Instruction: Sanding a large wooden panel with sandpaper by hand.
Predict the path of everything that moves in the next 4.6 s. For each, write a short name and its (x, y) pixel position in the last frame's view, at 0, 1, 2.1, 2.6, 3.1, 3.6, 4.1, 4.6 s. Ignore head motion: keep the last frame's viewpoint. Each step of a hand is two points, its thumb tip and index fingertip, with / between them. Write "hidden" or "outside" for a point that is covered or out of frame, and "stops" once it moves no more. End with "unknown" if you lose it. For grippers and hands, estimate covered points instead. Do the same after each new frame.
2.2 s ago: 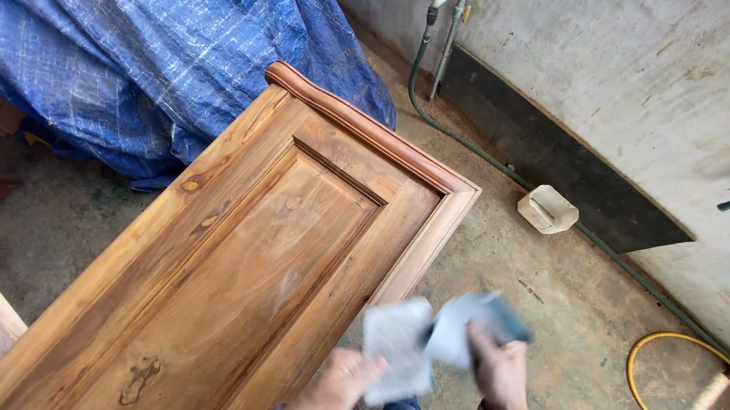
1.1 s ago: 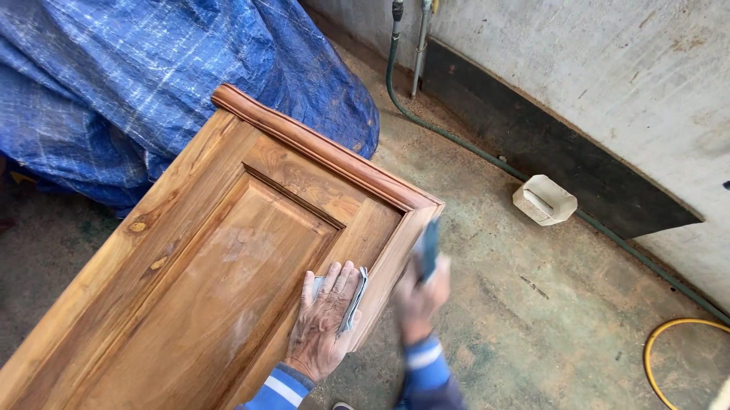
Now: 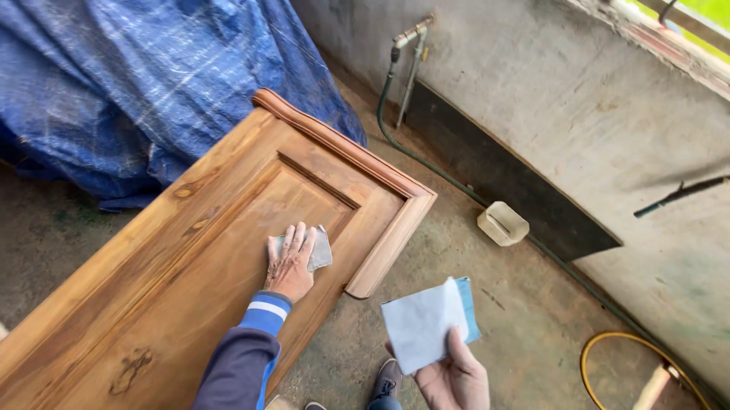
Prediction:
worn grey folded sandpaper: (308, 248) (268, 277) stops
light blue and teal folded sandpaper: (429, 325) (300, 284) stops
left hand: (309, 265)/(313, 228) (321, 400)/(313, 390) (316, 391)/(317, 375) (299, 397)/(304, 378) outside/(290, 406) outside/(289, 409) outside outside
right hand: (456, 328)/(432, 306) (311, 396)/outside (304, 371)/(249, 383) (289, 392)/(254, 388) (293, 395)/(267, 390) outside outside/(270, 393) outside/(282, 396)

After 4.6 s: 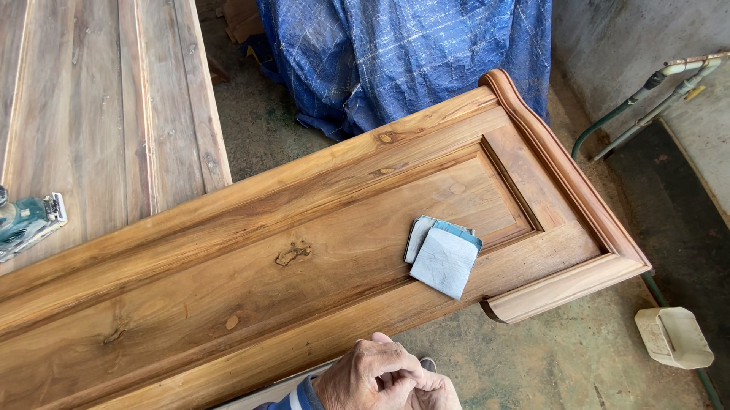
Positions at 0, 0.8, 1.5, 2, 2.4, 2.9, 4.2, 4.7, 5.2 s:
left hand: (410, 381)/(415, 374) (413, 374)/(416, 373) (416, 375)/(422, 377) (417, 379)/(420, 383) (418, 381)/(425, 383) (418, 357)/(420, 369) unknown
right hand: (401, 373)/(383, 345) (401, 375)/(381, 347) (405, 371)/(386, 349) (404, 383)/(386, 345) (410, 371)/(389, 342) (415, 362)/(387, 349) unknown

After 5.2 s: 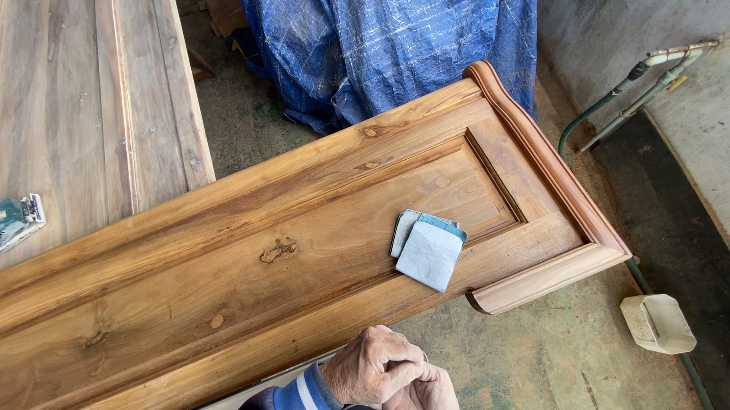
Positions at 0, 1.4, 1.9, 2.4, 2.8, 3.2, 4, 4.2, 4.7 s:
left hand: (418, 408)/(416, 408) (423, 340)/(425, 345) (428, 361)/(429, 361) (428, 367)/(431, 365) (428, 368)/(432, 368) (434, 352)/(430, 361) (428, 354)/(432, 359) (436, 365)/(430, 367) (426, 365)/(434, 369)
right hand: (401, 355)/(378, 334) (415, 352)/(385, 331) (418, 355)/(391, 325) (414, 359)/(399, 331) (416, 365)/(399, 331) (416, 361)/(391, 335) (416, 360)/(400, 329) (411, 368)/(398, 327) (422, 368)/(395, 331)

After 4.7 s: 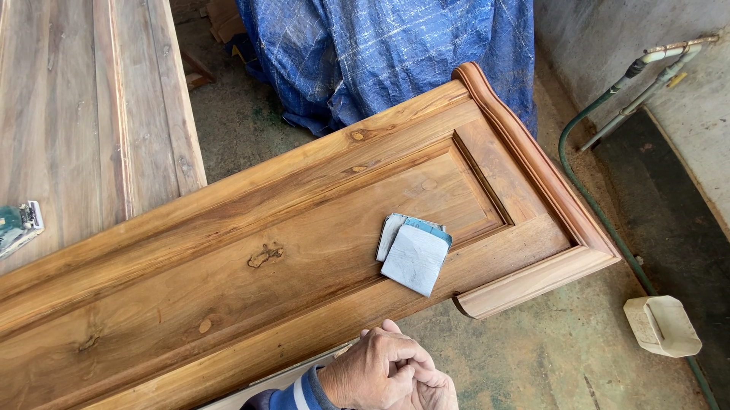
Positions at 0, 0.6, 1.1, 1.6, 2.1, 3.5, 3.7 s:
left hand: (412, 368)/(420, 372) (421, 373)/(423, 372) (422, 371)/(424, 370) (433, 361)/(425, 367) (432, 366)/(438, 364) (436, 338)/(434, 352) (440, 343)/(437, 348)
right hand: (411, 370)/(385, 333) (411, 365)/(389, 329) (414, 354)/(396, 328) (417, 359)/(396, 334) (419, 353)/(400, 323) (425, 344)/(400, 312) (426, 342)/(404, 316)

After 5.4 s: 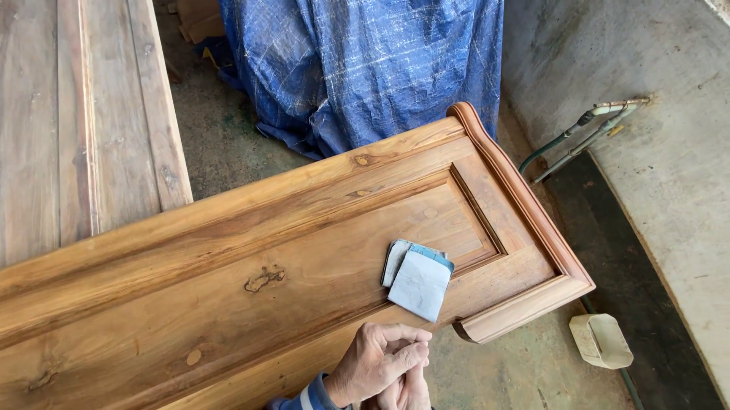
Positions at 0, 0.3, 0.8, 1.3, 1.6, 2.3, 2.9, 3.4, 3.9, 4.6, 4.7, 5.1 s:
worn grey folded sandpaper: (396, 261) (396, 261) (396, 261) (396, 261) (396, 261) (389, 255) (408, 254) (431, 263) (423, 260) (428, 283) (430, 284) (499, 295)
light blue and teal folded sandpaper: (421, 282) (421, 282) (421, 282) (421, 282) (421, 282) (410, 280) (530, 290) (574, 262) (519, 302) (542, 299) (593, 288) (502, 313)
left hand: (422, 350)/(428, 338) (419, 370)/(432, 351) (422, 385)/(434, 350) (423, 360)/(433, 356) (428, 373)/(427, 363) (382, 257)/(393, 226) (386, 240)/(386, 236) (412, 274)/(420, 250) (413, 274)/(413, 251) (421, 298)/(427, 276) (425, 299)/(429, 276) (488, 312)/(510, 287)

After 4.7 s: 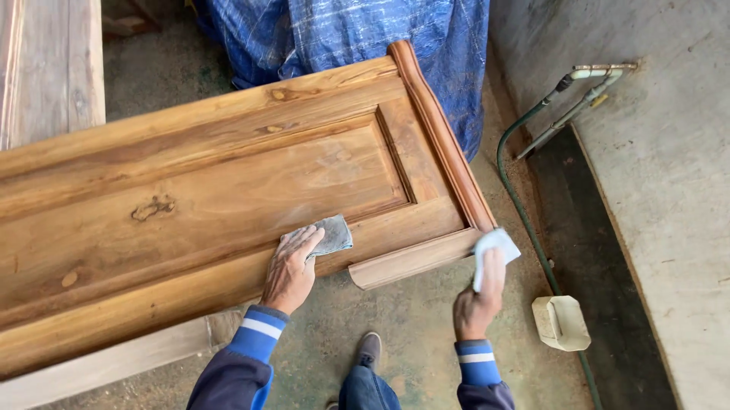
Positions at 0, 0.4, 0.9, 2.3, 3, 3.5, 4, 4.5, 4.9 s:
worn grey folded sandpaper: (322, 238) (396, 251) (415, 257) (410, 258) (410, 254) (407, 250) (400, 248) stops
light blue and teal folded sandpaper: (494, 255) (418, 274) (443, 286) (402, 303) (441, 284) (465, 267) (425, 276) (410, 285) (437, 278)
left hand: (313, 253)/(319, 229) (371, 270)/(395, 244) (391, 267)/(417, 251) (387, 268)/(413, 251) (385, 268)/(410, 249) (385, 265)/(406, 246) (379, 260)/(403, 244) stops
right hand: (469, 273)/(475, 252) (371, 301)/(390, 285) (413, 295)/(437, 277) (396, 296)/(399, 283) (430, 280)/(432, 273) (465, 261)/(470, 255) (425, 272)/(434, 268) (412, 281)/(417, 285) (429, 272)/(437, 268)

